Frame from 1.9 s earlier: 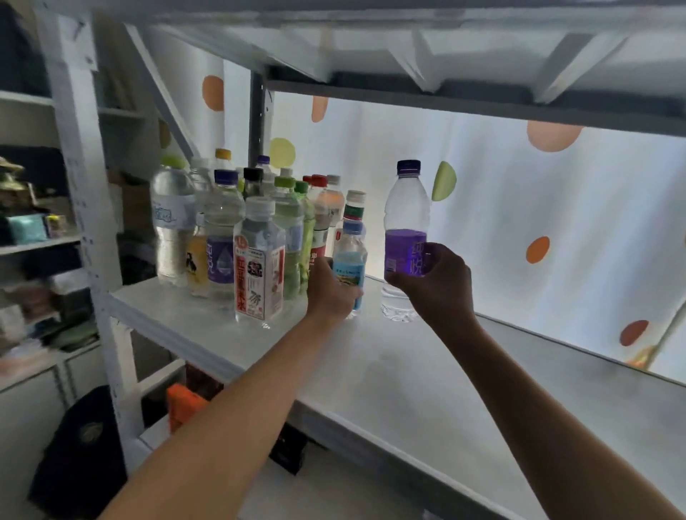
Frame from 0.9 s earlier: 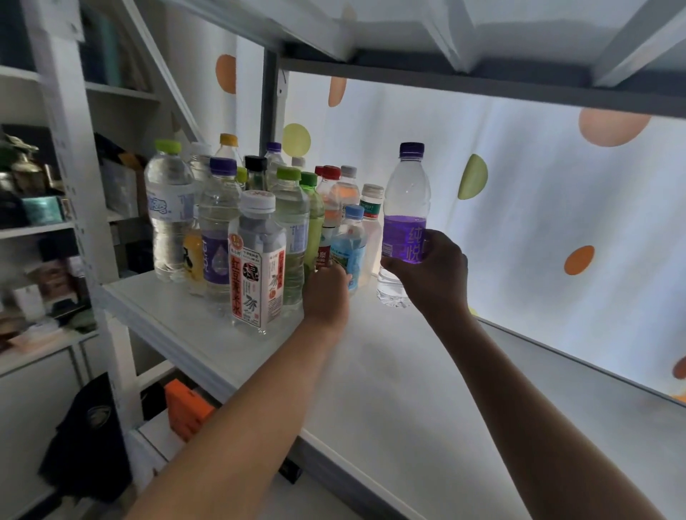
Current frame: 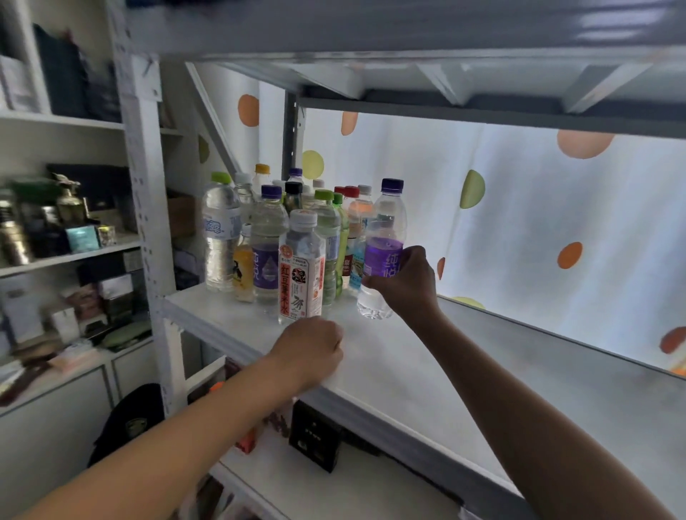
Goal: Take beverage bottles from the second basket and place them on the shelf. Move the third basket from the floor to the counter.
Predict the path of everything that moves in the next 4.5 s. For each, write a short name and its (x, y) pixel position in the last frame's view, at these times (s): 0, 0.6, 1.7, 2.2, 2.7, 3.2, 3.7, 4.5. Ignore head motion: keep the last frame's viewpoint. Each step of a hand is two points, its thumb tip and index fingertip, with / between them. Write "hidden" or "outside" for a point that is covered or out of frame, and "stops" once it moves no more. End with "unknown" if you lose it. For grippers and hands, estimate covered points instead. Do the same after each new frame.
purple-label water bottle with purple cap: (383, 250) (358, 253) (313, 265) hidden hidden hidden hidden hidden
left hand: (338, 342)/(329, 351) (270, 328)/(268, 339) (176, 390)/(178, 350) outside unknown
right hand: (363, 280)/(397, 261) (335, 277)/(372, 263) (228, 339)/(240, 331) outside unknown

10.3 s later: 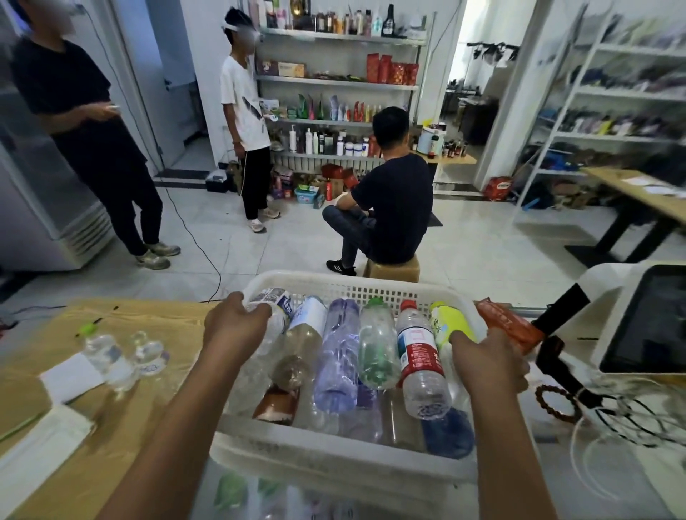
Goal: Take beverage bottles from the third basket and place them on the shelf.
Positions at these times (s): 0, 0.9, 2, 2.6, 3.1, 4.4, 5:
white-capped bottle with blue and yellow label: (268, 316) (270, 308) (261, 263) (340, 299) outside hidden hidden
clear purple-tinted Ganten bottle: (338, 354) (338, 346) (361, 306) (446, 355) outside hidden hidden
left hand: (265, 303)/(249, 300) (278, 332)/(261, 303) (281, 303)/(253, 269) (355, 350)/(338, 306) outside unknown
right hand: (458, 336)/(490, 336) (326, 351)/(347, 336) (340, 348)/(340, 319) (408, 361)/(407, 357) unknown

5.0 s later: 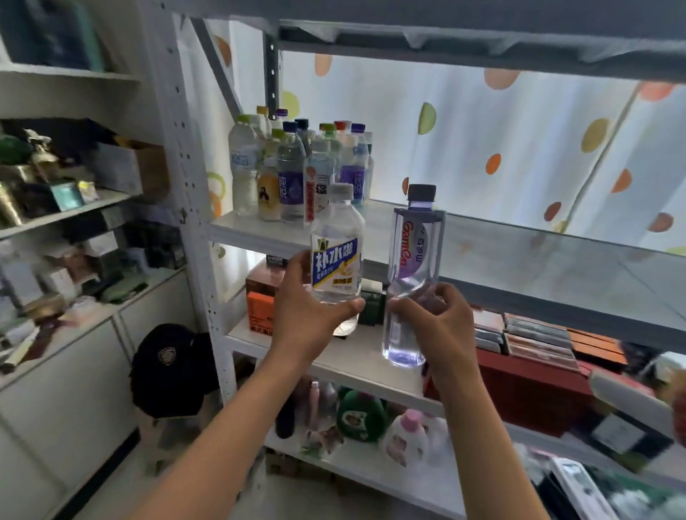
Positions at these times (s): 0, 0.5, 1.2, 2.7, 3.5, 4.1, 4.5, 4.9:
white-capped bottle with blue and yellow label: (337, 261) (340, 206) (355, 192) (354, 188) (354, 188) (354, 188) hidden hidden
clear purple-tinted Ganten bottle: (413, 276) (392, 205) (406, 176) (384, 165) (384, 169) (384, 169) hidden hidden
left hand: (366, 303)/(323, 254) (365, 232)/(332, 200) (372, 214)/(338, 186) (363, 225)/(365, 223) (376, 242)/(375, 239) (243, 369)/(238, 340) outside unknown
right hand: (390, 304)/(409, 292) (377, 227)/(394, 223) (392, 193)/(406, 195) (374, 180)/(386, 182) (403, 253)/(407, 241) (274, 340)/(260, 320) outside unknown

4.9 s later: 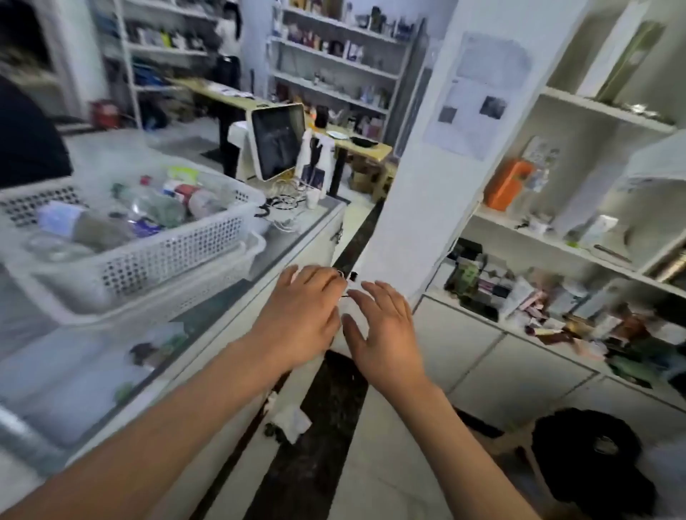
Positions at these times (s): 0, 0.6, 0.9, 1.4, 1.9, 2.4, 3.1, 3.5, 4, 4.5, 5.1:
Ice Dew water bottle with green cap: (56, 249) (56, 249) (62, 254) (73, 262) (77, 267) (68, 232) (110, 145) (160, 147) (282, 180) (627, 371) outside
white tea bottle with pale blue label and cap: (84, 225) (84, 225) (84, 225) (81, 220) (101, 208) (119, 165) (160, 148) (223, 145) (343, 191) outside hidden
left hand: (335, 312)/(341, 284) (126, 238)/(119, 232) (75, 216)/(43, 215) (72, 224)/(59, 230) (72, 247)/(54, 248) (87, 230)/(51, 224) (128, 156)/(123, 167) (182, 169)/(140, 149) (295, 207)/(267, 177) (642, 425)/(588, 352) outside
right hand: (346, 317)/(351, 292) (172, 226)/(171, 203) (123, 201)/(117, 181) (72, 212)/(101, 223) (92, 202)/(117, 210) (123, 175)/(116, 184) (144, 165)/(163, 158) (199, 166)/(229, 153) (313, 222)/(340, 205) (655, 444)/outside outside

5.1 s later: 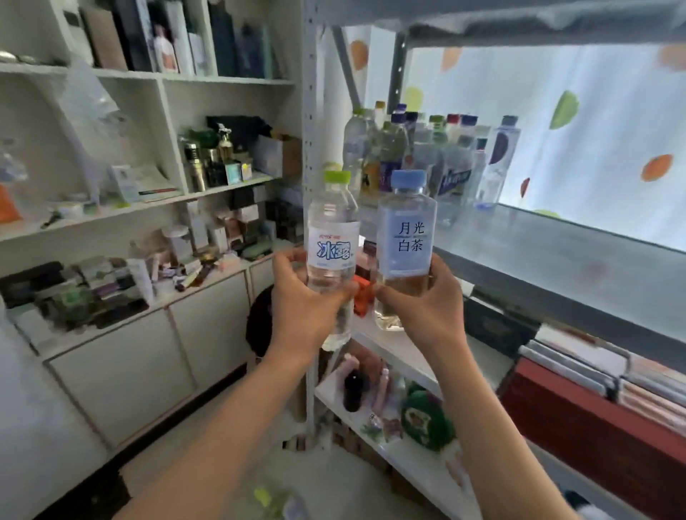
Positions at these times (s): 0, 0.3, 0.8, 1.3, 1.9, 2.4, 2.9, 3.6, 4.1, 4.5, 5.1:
Ice Dew water bottle with green cap: (332, 257) (382, 215) (443, 185) (448, 180) (448, 181) (449, 176) (449, 176) (449, 176) (449, 176) (449, 176) hidden
white tea bottle with pale blue label and cap: (404, 250) (417, 202) (494, 178) (504, 177) (504, 183) (500, 172) (489, 167) (484, 171) (484, 171) (484, 171) hidden
left hand: (356, 286)/(313, 253) (400, 238)/(364, 210) (459, 202)/(426, 177) (462, 192)/(440, 174) (463, 193)/(434, 173) (463, 206)/(418, 174) (462, 204)/(416, 174) (465, 200)/(415, 174) (434, 228)/(435, 234) (399, 272)/(398, 244) (109, 427)/(83, 387)
right hand: (369, 288)/(395, 260) (392, 239)/(423, 218) (469, 218)/(494, 195) (477, 212)/(498, 194) (475, 213)/(499, 198) (471, 195)/(502, 186) (467, 191)/(496, 184) (490, 224)/(502, 218) (477, 262)/(481, 253) (434, 290)/(433, 257) (162, 395)/(135, 359)

